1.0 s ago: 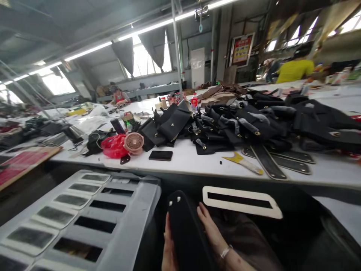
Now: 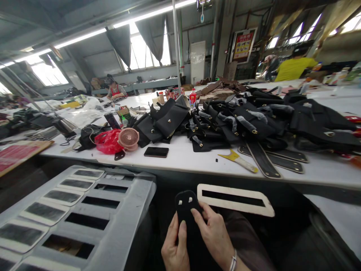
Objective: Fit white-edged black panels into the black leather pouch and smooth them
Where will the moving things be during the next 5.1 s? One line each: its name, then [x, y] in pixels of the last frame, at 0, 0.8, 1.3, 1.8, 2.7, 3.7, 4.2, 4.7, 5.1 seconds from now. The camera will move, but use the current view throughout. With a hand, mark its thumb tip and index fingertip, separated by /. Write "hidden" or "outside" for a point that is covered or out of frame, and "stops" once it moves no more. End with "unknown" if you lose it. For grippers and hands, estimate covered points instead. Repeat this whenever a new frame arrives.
black leather pouch: [191, 230] [189, 242] [189, 240] [190, 237] [195, 222] [191, 248] [191, 257] [211, 254] [207, 254]
left hand: [181, 223]/[178, 213] [174, 208]/[179, 198] [169, 206]/[179, 202] [171, 205]/[182, 204] [181, 203]/[189, 204] [172, 203]/[181, 204] [159, 221]/[160, 220] unknown
right hand: [194, 209]/[191, 206] [196, 219]/[197, 236] [196, 214]/[197, 232] [188, 206]/[192, 215] [195, 207]/[200, 211] [194, 225]/[195, 238] unknown

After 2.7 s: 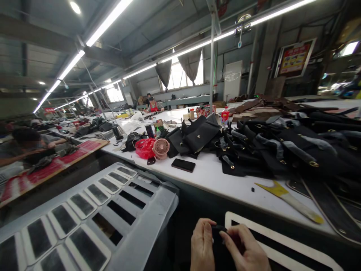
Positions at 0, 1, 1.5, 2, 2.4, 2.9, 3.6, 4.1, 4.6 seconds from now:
black leather pouch: [220, 250] outside outside outside outside [209, 265] [219, 269] [220, 269] [217, 269]
left hand: [206, 222]/[215, 228] [196, 219]/[205, 224] [181, 234]/[181, 235] unknown
right hand: [222, 233]/[227, 241] [220, 253]/[219, 270] unknown

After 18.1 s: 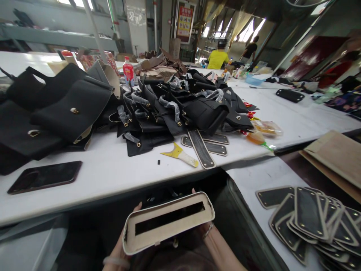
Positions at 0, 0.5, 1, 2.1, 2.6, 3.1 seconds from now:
black leather pouch: [168, 211] [168, 211] [169, 211] [169, 218] stops
left hand: [140, 208]/[141, 204] [145, 214]/[141, 202] [140, 206]/[148, 209] unknown

